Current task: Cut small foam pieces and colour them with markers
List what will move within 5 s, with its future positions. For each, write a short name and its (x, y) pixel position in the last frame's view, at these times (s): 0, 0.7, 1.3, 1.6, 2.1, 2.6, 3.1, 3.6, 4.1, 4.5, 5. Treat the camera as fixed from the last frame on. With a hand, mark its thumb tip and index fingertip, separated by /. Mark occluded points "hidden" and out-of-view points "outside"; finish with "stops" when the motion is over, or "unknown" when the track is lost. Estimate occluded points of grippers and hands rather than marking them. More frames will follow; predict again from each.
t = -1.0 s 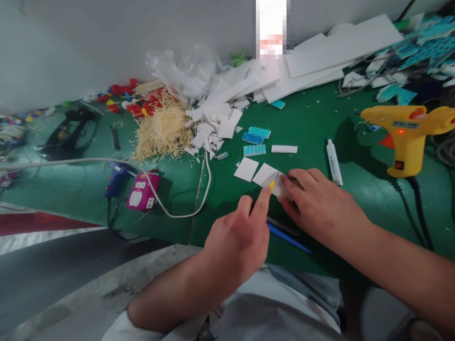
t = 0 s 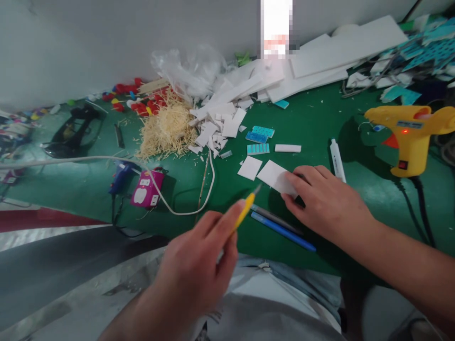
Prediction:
yellow utility knife: (244, 210) (218, 194) (202, 183) stops
white foam piece: (271, 173) (265, 169) (268, 174) (268, 174) (247, 158) (263, 177) (264, 178) (265, 178) (274, 179) (272, 183) (267, 185)
white foam offcut: (288, 184) (286, 175) (289, 175) (291, 175) (302, 163) (322, 149) (326, 130) (323, 92) stops
left hand: (227, 230)/(246, 199) (264, 164)/(256, 145) (283, 169)/(275, 158) (287, 172)/(272, 163) (257, 152)/(246, 144) (271, 176)/(272, 164) (270, 177)/(273, 164) (269, 178)/(273, 165) (274, 188)/(280, 161) (261, 174)/(272, 164) (247, 173)/(244, 155)
right hand: (287, 189)/(285, 179) (290, 185)/(279, 154) (284, 186)/(277, 148) (286, 185)/(276, 160) (294, 171)/(293, 145) (310, 149)/(314, 126) (307, 153)/(304, 139) (303, 154)/(308, 132) (289, 179)/(278, 159) (283, 186)/(274, 162) (275, 196)/(262, 180)

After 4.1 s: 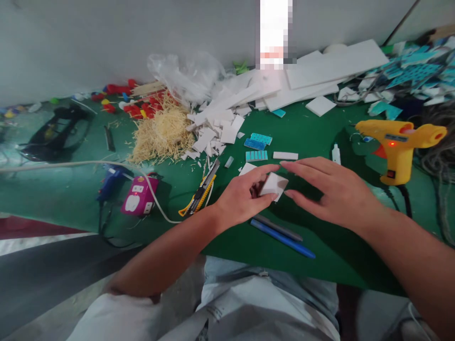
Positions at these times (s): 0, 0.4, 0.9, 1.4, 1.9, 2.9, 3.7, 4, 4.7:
white foam square: (247, 169) (248, 171) (250, 173) (251, 175) (255, 173) (262, 180) (267, 186) stops
white foam piece: (274, 187) (272, 190) (266, 192) (271, 190) (273, 189) (285, 181) (290, 182) (299, 175) (293, 165)
left hand: (274, 196)/(279, 169) (261, 182)/(271, 171) (246, 180)/(243, 162) (250, 183)/(246, 163) (248, 182)/(251, 164) (253, 190)/(260, 169) (256, 191)/(265, 173) (235, 175)/(236, 167) (202, 188)/(204, 179)
right hand: (289, 188)/(278, 168) (283, 194)/(275, 171) (275, 203)/(262, 187) (280, 196)/(267, 181) (281, 196)/(270, 181) (292, 186)/(280, 172) (290, 187)/(276, 177) (295, 182)/(282, 170) (278, 195)/(267, 187)

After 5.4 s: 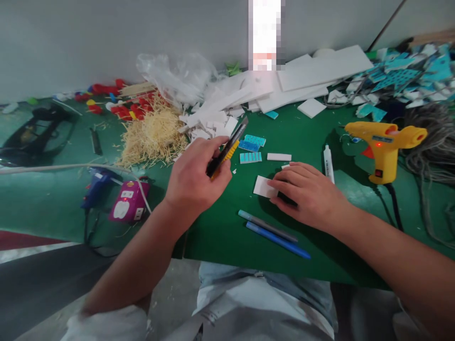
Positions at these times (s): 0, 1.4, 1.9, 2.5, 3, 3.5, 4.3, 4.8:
yellow utility knife: (224, 152) (234, 172) (233, 171) (237, 170) (231, 165) (222, 150) (228, 163) (228, 167)
left hand: (224, 160)/(230, 143) (233, 177)/(240, 157) (233, 176)/(238, 159) (230, 176)/(240, 158) (228, 172)/(239, 157) (221, 158)/(221, 141) (226, 169)/(231, 156) (225, 171)/(231, 162)
right hand: (272, 193)/(266, 186) (277, 191)/(271, 182) (278, 190)/(270, 183) (280, 189)/(270, 183) (282, 187)/(272, 183) (285, 186)/(274, 180) (281, 186)/(268, 186) (277, 187)/(271, 183)

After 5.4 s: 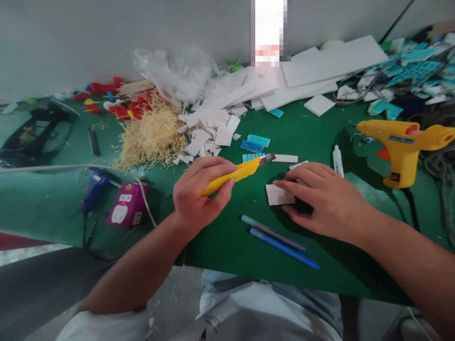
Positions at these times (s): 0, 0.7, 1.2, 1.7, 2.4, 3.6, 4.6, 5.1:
yellow utility knife: (230, 176) (230, 177) (230, 177) (233, 179) (239, 187) (250, 192) (245, 195) (242, 196)
white foam square: (280, 194) (277, 193) (275, 190) (273, 187) (275, 183) stops
left hand: (227, 176)/(235, 171) (228, 176)/(236, 172) (228, 177)/(236, 172) (230, 178)/(239, 174) (238, 184)/(248, 180) (251, 196)/(258, 194) (243, 203)/(248, 201) (241, 204)/(246, 205)

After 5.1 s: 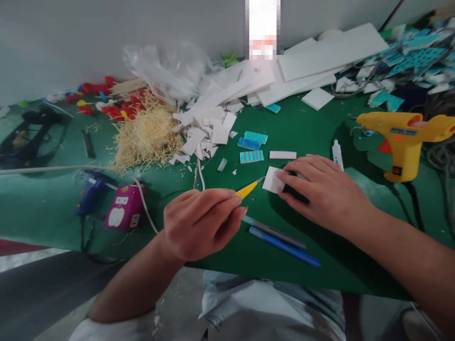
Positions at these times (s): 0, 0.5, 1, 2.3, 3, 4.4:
yellow utility knife: (239, 195) (226, 199) (224, 187) (206, 189) (221, 195) (237, 209)
white foam square: (274, 181) (274, 180) (273, 181) (314, 146) (269, 185) (269, 185)
left hand: (238, 203)/(243, 205) (237, 197)/(230, 185) (230, 183)/(218, 184) (224, 178)/(227, 169) (246, 184)/(249, 175) (260, 198)/(264, 187)
right hand: (283, 188)/(276, 179) (283, 188)/(277, 178) (283, 188)/(277, 178) (332, 146)/(319, 158) (278, 192)/(272, 181) (279, 192)/(270, 182)

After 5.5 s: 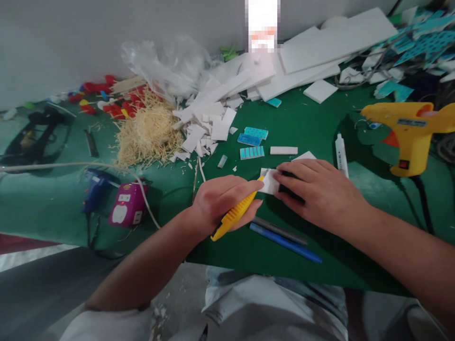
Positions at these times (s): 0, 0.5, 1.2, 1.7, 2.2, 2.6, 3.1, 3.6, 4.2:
yellow utility knife: (237, 211) (233, 218) (228, 227) (213, 230) (219, 225) (228, 225) (239, 220) stops
left hand: (255, 198)/(266, 189) (252, 202)/(265, 198) (249, 207)/(259, 204) (235, 205)/(247, 202) (240, 203)/(253, 199) (254, 210)/(265, 203) (268, 211)/(269, 198) (269, 214)/(271, 199) (264, 210)/(269, 199)
right hand: (279, 188)/(271, 178) (279, 188)/(272, 178) (280, 189)/(272, 178) (279, 188)/(275, 177) (283, 184)/(263, 167) (281, 187)/(266, 170) (278, 187)/(267, 175) (278, 186)/(265, 167) (277, 183)/(268, 174)

